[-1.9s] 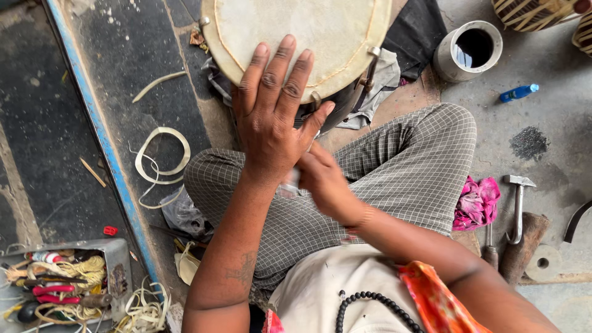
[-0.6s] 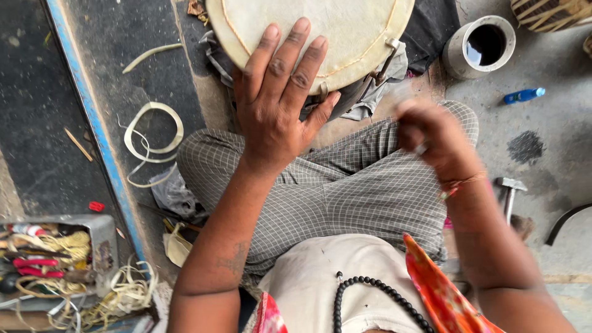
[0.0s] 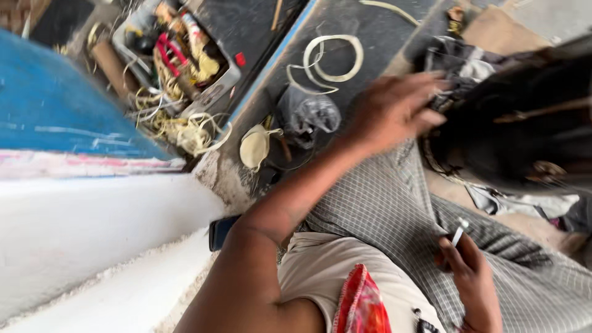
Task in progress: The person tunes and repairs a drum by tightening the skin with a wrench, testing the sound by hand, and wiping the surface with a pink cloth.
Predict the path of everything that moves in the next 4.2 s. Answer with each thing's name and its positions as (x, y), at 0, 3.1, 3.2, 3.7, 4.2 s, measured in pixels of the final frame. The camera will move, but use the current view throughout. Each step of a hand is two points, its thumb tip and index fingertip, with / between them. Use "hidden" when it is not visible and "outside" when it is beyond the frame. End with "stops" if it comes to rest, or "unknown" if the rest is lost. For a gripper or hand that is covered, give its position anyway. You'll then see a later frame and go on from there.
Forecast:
small steel wrench: (457, 239) hidden (470, 216) (474, 213) (472, 207)
left hand: (434, 119)/(442, 89) (152, 77)/(155, 82) (149, 75)/(151, 78) (144, 81)/(145, 76) (145, 112)/(143, 100)

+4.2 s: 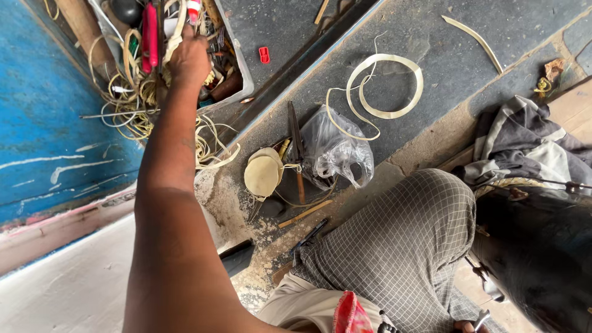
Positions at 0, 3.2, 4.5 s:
small steel wrench: (480, 321) hidden outside
left hand: (199, 64)/(203, 50) outside outside/(479, 325)
right hand: (455, 308)/(456, 313) (450, 308)/(452, 312) outside

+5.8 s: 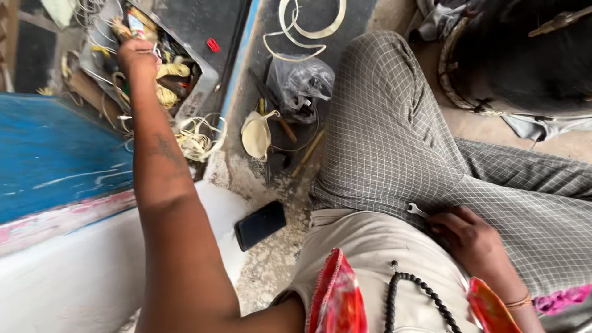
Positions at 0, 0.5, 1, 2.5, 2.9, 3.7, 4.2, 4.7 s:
black drum with cream skin: (523, 51) (523, 51) outside outside outside outside outside outside
small metal nut: hidden (453, 177) (549, 120) (568, 115) (580, 117) (564, 113) (581, 112) (573, 115)
right hand: (432, 230)/(427, 218) (457, 185)/(453, 178) (543, 128)/(572, 125) (562, 117)/outside (579, 123)/outside (557, 120)/outside (579, 119)/outside (564, 120)/(591, 127)

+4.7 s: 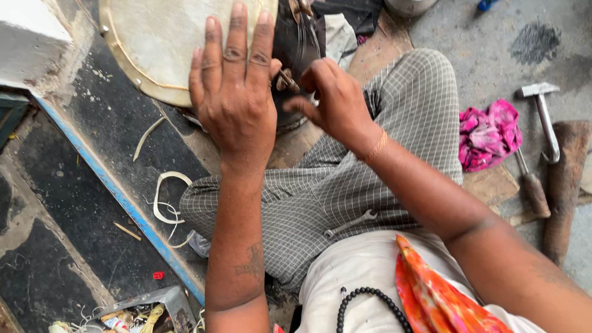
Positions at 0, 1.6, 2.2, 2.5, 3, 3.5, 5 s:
black drum with cream skin: (213, 46) hidden (211, 83) (194, 78) (182, 83) (184, 78) (173, 79)
small steel wrench: (350, 224) (325, 193) (269, 153) (277, 150) (273, 163) (285, 147) (280, 170)
small metal nut: (296, 90) (280, 109) hidden hidden hidden hidden hidden
right hand: (291, 102)/(307, 87) (328, 213)/(338, 194) (267, 155)/(279, 145) (279, 145)/(279, 150) (276, 160)/(274, 164) (291, 141)/(292, 154) (282, 163)/(278, 166)

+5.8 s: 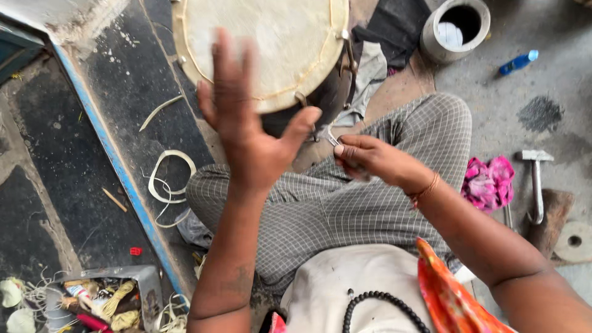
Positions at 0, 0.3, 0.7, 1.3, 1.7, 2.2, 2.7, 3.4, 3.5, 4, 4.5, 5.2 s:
black drum with cream skin: (270, 56) (270, 56) (256, 53) (260, 53) (260, 53) (264, 51) (256, 51) (264, 52) (264, 52) (261, 44) (262, 45) (260, 71)
small steel wrench: (340, 150) (301, 156) (297, 154) (326, 157) (317, 157) (298, 158) (335, 159) (295, 138) (302, 139) (336, 146) (372, 153) hidden
left hand: (319, 108)/(253, 53) (314, 111)/(251, 47) (315, 91)/(271, 47) (310, 122)/(251, 60) (292, 120)/(220, 52) (317, 90)/(290, 50) (312, 97)/(268, 50) (306, 108)/(232, 40) (330, 90)/(280, 33) (321, 81)/(293, 41) (288, 83)/(265, 36) (307, 96)/(278, 59)
right hand: (335, 148)/(338, 165) (301, 155)/(292, 161) (303, 144)/(294, 151) (321, 154)/(320, 170) (312, 163)/(307, 168) (294, 142)/(280, 144) (328, 156)/(332, 172) (289, 138)/(279, 139) (289, 132)/(279, 133) (302, 135)/(290, 137) (365, 161)/(371, 177) (280, 146)/(267, 152)

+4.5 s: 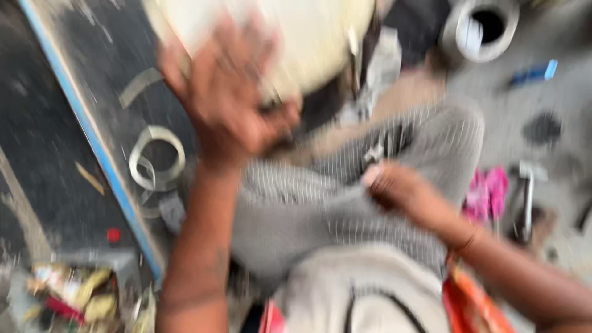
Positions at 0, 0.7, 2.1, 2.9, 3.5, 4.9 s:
black drum with cream skin: (268, 51) (263, 78) (260, 73) (258, 41) (247, 52) (247, 52)
small steel wrench: (374, 162) hidden (286, 207) (314, 189) (320, 187) (322, 182)
left hand: (295, 95)/(270, 38) (314, 107)/(284, 64) (319, 150)/(273, 94) (236, 82)/(213, 12) (320, 88)/(257, 8) (310, 111)/(240, 47)
right hand: (367, 171)/(372, 186) (276, 152)/(261, 157) (283, 199)/(279, 205) (310, 182)/(307, 187) (318, 183)/(316, 186) (321, 181)/(319, 183)

